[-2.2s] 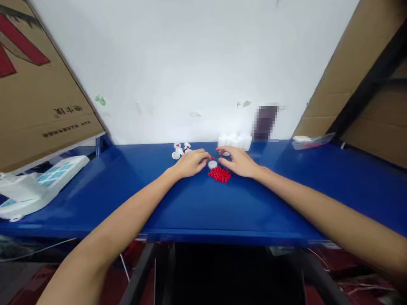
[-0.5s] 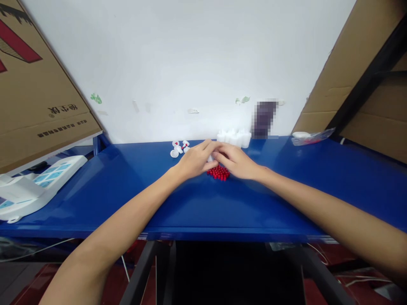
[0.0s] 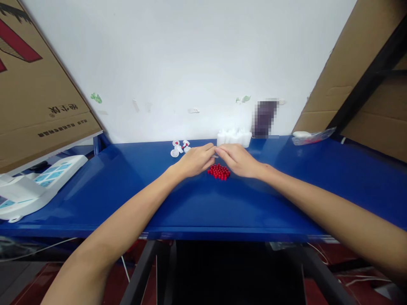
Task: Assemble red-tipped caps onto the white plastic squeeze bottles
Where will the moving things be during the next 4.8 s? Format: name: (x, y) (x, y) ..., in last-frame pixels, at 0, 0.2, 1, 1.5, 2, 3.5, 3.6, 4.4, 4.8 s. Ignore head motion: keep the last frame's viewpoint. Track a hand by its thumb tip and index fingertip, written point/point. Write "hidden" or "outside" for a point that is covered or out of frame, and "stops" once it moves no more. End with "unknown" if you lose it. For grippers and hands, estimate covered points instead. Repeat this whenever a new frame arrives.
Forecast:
white plastic nozzle cap: (215, 156) (213, 155) (207, 154) (208, 154) (208, 156) (210, 148) (210, 148) hidden hidden
left hand: (212, 157)/(214, 157) (206, 154)/(211, 152) (207, 155)/(211, 155) (208, 156)/(211, 156) (208, 157)/(210, 158) (214, 153)/(216, 135) (213, 154)/(217, 136) (203, 147)/(205, 143) (190, 144)/(191, 147)
right hand: (216, 150)/(223, 160) (220, 152)/(230, 159) (225, 163)/(230, 165) (222, 163)/(223, 166) (227, 160)/(223, 164) (221, 159)/(206, 149) (221, 159)/(205, 150) (229, 148)/(218, 136) (232, 152)/(224, 137)

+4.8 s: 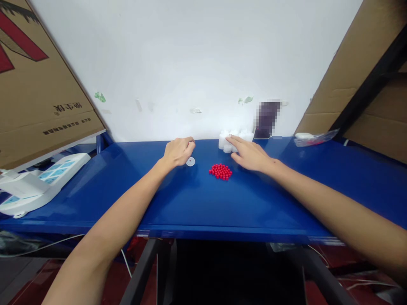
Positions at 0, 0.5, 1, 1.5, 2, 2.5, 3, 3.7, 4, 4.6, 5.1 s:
white plastic nozzle cap: (191, 161) (191, 161) (198, 162) (211, 155) (217, 156) (223, 156) (226, 154) (204, 143) (207, 147) (204, 148) (208, 148)
left hand: (192, 143)/(193, 147) (194, 146)/(193, 148) (202, 167)/(201, 165) (208, 156)/(214, 157) (210, 154)/(220, 157) (213, 155)/(227, 157) (218, 152)/(231, 155) (203, 143)/(207, 145) (206, 146)/(211, 150) (206, 151)/(209, 148) (205, 153)/(210, 147)
right hand: (234, 152)/(226, 138) (233, 154)/(225, 140) (229, 155)/(219, 149) (224, 158)/(212, 146) (222, 150)/(222, 155) (224, 145)/(229, 157) (223, 142)/(232, 153) (229, 160)/(233, 161) (229, 165)/(231, 165) (234, 167)/(230, 167) (229, 167)/(229, 168)

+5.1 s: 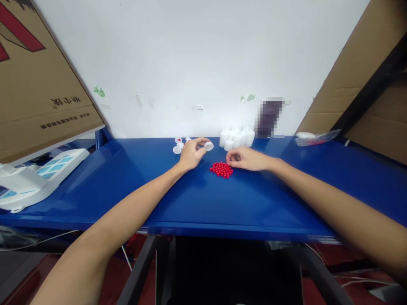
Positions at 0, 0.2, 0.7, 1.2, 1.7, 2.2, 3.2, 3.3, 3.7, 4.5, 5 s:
white plastic nozzle cap: (209, 146) (208, 147) (211, 150) (218, 153) (219, 145) (246, 139) (241, 136) hidden hidden hidden hidden
white plastic nozzle cap: (177, 150) (177, 150) (177, 150) (177, 150) (177, 150) hidden hidden hidden hidden (191, 152) (202, 150)
left hand: (205, 150)/(211, 145) (200, 151)/(210, 145) (205, 151)/(215, 147) (216, 155)/(224, 152) (213, 150)/(224, 140) (194, 135)/(199, 139) (183, 144)/(181, 145) (183, 144)/(181, 147) (187, 146)/(180, 149) (191, 153)/(189, 155) (202, 149)/(204, 152)
right hand: (230, 165)/(230, 166) (230, 166)/(229, 166) (227, 155)/(232, 162) (227, 151)/(222, 147) (224, 154)/(217, 144) (240, 142)/(242, 141) (238, 139)/(235, 135) (239, 139)/(232, 137) (238, 146)/(230, 131) (233, 150)/(226, 135) (230, 148)/(230, 153)

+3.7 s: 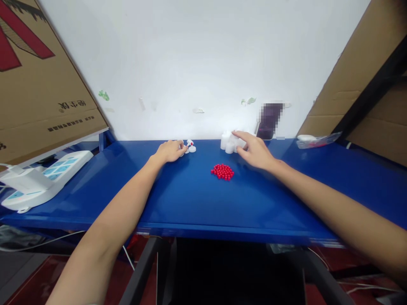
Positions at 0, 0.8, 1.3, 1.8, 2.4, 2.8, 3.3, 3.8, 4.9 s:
white plastic nozzle cap: hidden (193, 154) (204, 152) (220, 154) (218, 155) (218, 155) (207, 148) stops
left hand: (188, 148)/(182, 152) (193, 155)/(191, 157) (204, 152)/(205, 155) (216, 155)/(224, 154) (214, 155)/(220, 151) (213, 155)/(221, 155) (202, 150)/(209, 146) stops
right hand: (239, 148)/(231, 134) (234, 152)/(227, 137) (232, 151)/(231, 155) (226, 149)/(226, 154) (221, 151)/(226, 158) (222, 150)/(230, 159) (228, 156)/(231, 159) (229, 160)/(233, 162) (228, 160)/(230, 164)

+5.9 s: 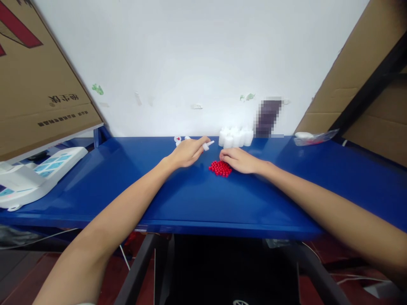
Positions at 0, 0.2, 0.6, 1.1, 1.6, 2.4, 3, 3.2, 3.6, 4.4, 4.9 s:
white plastic nozzle cap: (207, 146) (207, 147) (211, 149) (216, 147) (235, 136) (242, 135) hidden hidden hidden hidden hidden
left hand: (203, 147)/(209, 144) (203, 147)/(209, 145) (207, 150)/(212, 149) (212, 150)/(217, 140) (207, 149)/(210, 149) (211, 153)/(217, 144) (211, 153)/(217, 145) (211, 154)/(216, 146) (210, 152)/(218, 146) (208, 149)/(219, 136) (214, 154)/(218, 149)
right hand: (222, 157)/(223, 164) (223, 158)/(224, 164) (224, 147)/(222, 152) (223, 150)/(215, 144) (236, 141)/(230, 127) (234, 139)/(234, 131) (233, 142)/(226, 135) (233, 143)/(228, 133) (230, 144)/(226, 131) (228, 143)/(227, 139) (216, 150)/(217, 155)

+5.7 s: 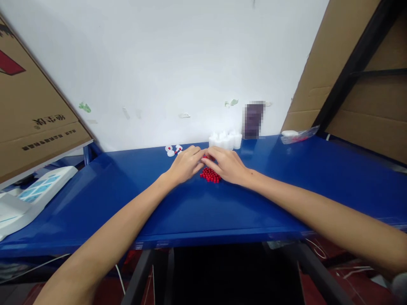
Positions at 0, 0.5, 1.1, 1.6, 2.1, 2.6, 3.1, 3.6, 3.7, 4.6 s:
white plastic nozzle cap: (201, 163) (203, 164) (200, 162) (202, 159) (192, 159) (192, 160) (193, 161) (194, 162) (194, 162) (205, 155)
left hand: (205, 160)/(205, 159) (209, 164)/(206, 168) (203, 164)/(202, 165) (203, 161)/(203, 162) (195, 161)/(195, 162) (196, 162)/(196, 163) (196, 163)/(197, 164) (197, 164)/(198, 165) (198, 164)/(199, 165) (207, 165)/(207, 153)
right hand: (203, 159)/(206, 161) (206, 161)/(210, 168) (205, 162)/(209, 167) (213, 155)/(221, 161) (219, 166)/(224, 167) (219, 164)/(221, 168) (216, 165)/(217, 169) (216, 165)/(217, 170) (215, 164)/(217, 170) (211, 153)/(216, 159)

